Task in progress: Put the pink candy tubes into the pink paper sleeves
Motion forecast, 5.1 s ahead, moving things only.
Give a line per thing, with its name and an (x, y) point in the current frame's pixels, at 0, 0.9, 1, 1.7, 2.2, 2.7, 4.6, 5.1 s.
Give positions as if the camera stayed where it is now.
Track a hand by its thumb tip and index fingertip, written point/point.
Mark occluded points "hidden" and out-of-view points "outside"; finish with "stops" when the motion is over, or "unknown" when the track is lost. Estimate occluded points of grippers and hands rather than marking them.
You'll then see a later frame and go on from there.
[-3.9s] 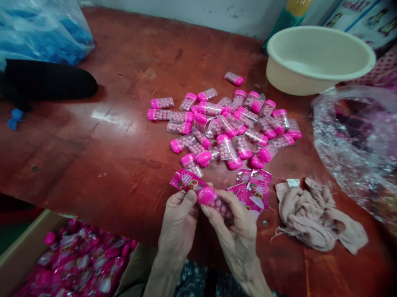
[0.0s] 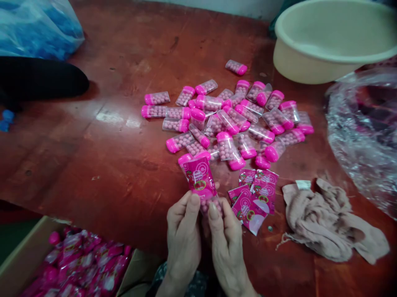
pink candy tube: (207, 197) (204, 195) (206, 195) (217, 193) (206, 197) (211, 202) hidden hidden
pink printed sleeve: (199, 177) (198, 183) (201, 183) (212, 181) (201, 187) (210, 199) hidden hidden
left hand: (201, 196)/(210, 195) (200, 190)/(208, 191) (202, 194)/(209, 199) (215, 202)/(221, 199) (206, 190)/(213, 190) (215, 205)/(222, 204) (235, 213)/(243, 201) (234, 213)/(246, 197)
right hand: (212, 208)/(206, 213) (208, 212)/(204, 203) (210, 212)/(206, 207) (220, 207)/(221, 196) (205, 216)/(202, 203) (206, 217)/(206, 232) unknown

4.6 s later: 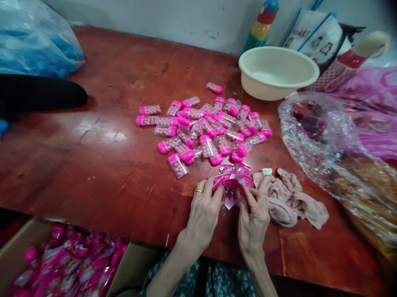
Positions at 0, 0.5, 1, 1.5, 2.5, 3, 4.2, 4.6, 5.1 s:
pink candy tube: (182, 150) (182, 150) (182, 150) (182, 150) (182, 150) (182, 150) (182, 150) (182, 150) (182, 162)
pink printed sleeve: (231, 190) (232, 190) (234, 192) (215, 199) (204, 189) (202, 194) (194, 189) (186, 190) (152, 180)
left hand: (216, 199)/(223, 189) (216, 200)/(225, 186) (228, 193)/(227, 181) (214, 188)/(214, 194) (200, 183)/(201, 186) (199, 184)/(197, 194) (194, 195)/(187, 191) (184, 189)/(185, 193) (147, 179)/(146, 174)

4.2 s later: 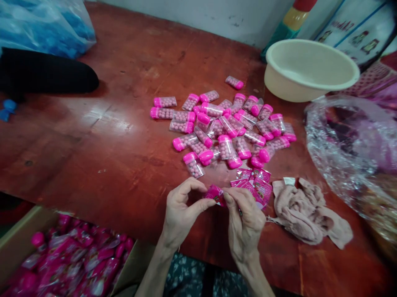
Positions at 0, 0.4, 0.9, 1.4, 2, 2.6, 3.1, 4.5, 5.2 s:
pink candy tube: (199, 148) (199, 148) (198, 162) (200, 166) (203, 172) (200, 199) (197, 201) (209, 200) (207, 200)
pink printed sleeve: (215, 196) (208, 196) (170, 182) (164, 187) (158, 183) (169, 191) (171, 193) (188, 182) (190, 182)
left hand: (215, 202)/(208, 197) (206, 196)/(208, 200) (165, 180)/(165, 174) (157, 182)/(160, 172) (151, 179)/(154, 170) (162, 186)/(168, 176) (163, 188)/(171, 176) (197, 196)/(199, 187) (195, 195)/(200, 192)
right hand: (227, 195)/(221, 193) (225, 189)/(214, 191) (203, 165)/(202, 162) unknown

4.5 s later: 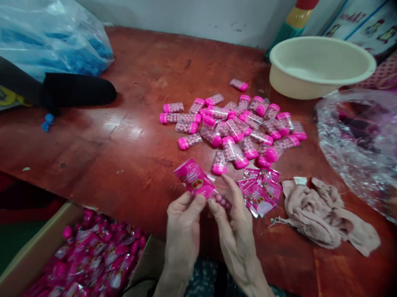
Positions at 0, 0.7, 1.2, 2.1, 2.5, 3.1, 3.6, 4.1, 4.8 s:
pink candy tube: (216, 198) (214, 197) (207, 196) (211, 198) (209, 198) (213, 197) (211, 194) (209, 196) (206, 196)
pink printed sleeve: (195, 179) (197, 180) (197, 175) (223, 174) (226, 178) (226, 178) (216, 175) (198, 171) (191, 177)
left hand: (204, 192)/(206, 184) (202, 192)/(207, 189) (204, 192)/(209, 181) (223, 202)/(219, 188) (218, 202)/(209, 178) (223, 200)/(211, 175) (215, 194)/(207, 173) (204, 179)/(208, 187) (203, 184)/(213, 184)
right hand: (215, 200)/(222, 174) (212, 201)/(217, 180) (214, 196)/(210, 179) (220, 185)/(217, 186) (216, 192)/(216, 188) (215, 191)/(213, 195) (214, 192)/(207, 189) (209, 206)/(204, 199) (205, 216)/(206, 195)

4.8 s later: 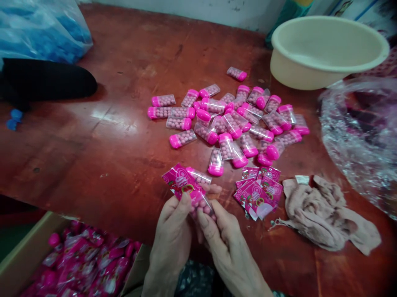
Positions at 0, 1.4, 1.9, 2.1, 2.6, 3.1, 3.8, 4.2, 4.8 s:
pink candy tube: (201, 202) (205, 197) (193, 196) (200, 196) (202, 200) (197, 208) hidden hidden hidden
pink printed sleeve: (183, 184) (198, 185) (182, 182) (194, 186) (196, 193) (193, 204) hidden hidden hidden
right hand: (200, 226)/(201, 201) (204, 215)/(205, 198) (197, 215)/(190, 211) (201, 215)/(196, 209) (201, 213)/(198, 222) (197, 222)/(190, 230) (286, 238)/(287, 215) (315, 219)/(311, 204) (269, 202)/(266, 204)

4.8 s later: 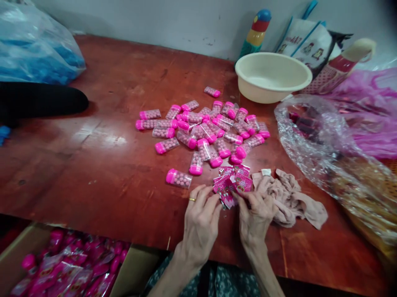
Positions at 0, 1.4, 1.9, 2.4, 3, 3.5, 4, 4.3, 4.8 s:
pink printed sleeve: (227, 193) (210, 204) (204, 201) (201, 199) (187, 201) (155, 195) (154, 193) (159, 193) (167, 196)
pink candy tube: (197, 163) (197, 163) (197, 163) (197, 163) (197, 163) (192, 177) (202, 184) (193, 197) (192, 205)
left hand: (215, 204)/(222, 196) (208, 194)/(207, 206) (203, 195)/(202, 201) (198, 197)/(191, 195) (184, 195)/(184, 196) (149, 188)/(147, 188) (147, 188)/(145, 188) (152, 189)/(151, 189) (161, 190)/(160, 190)
right hand: (238, 193)/(238, 195) (213, 204)/(217, 221) (213, 199)/(212, 208) (214, 198)/(212, 215) (203, 196)/(198, 200) (200, 191)/(189, 173) (195, 191)/(199, 178) (176, 202)/(188, 192) (175, 212)/(179, 193)

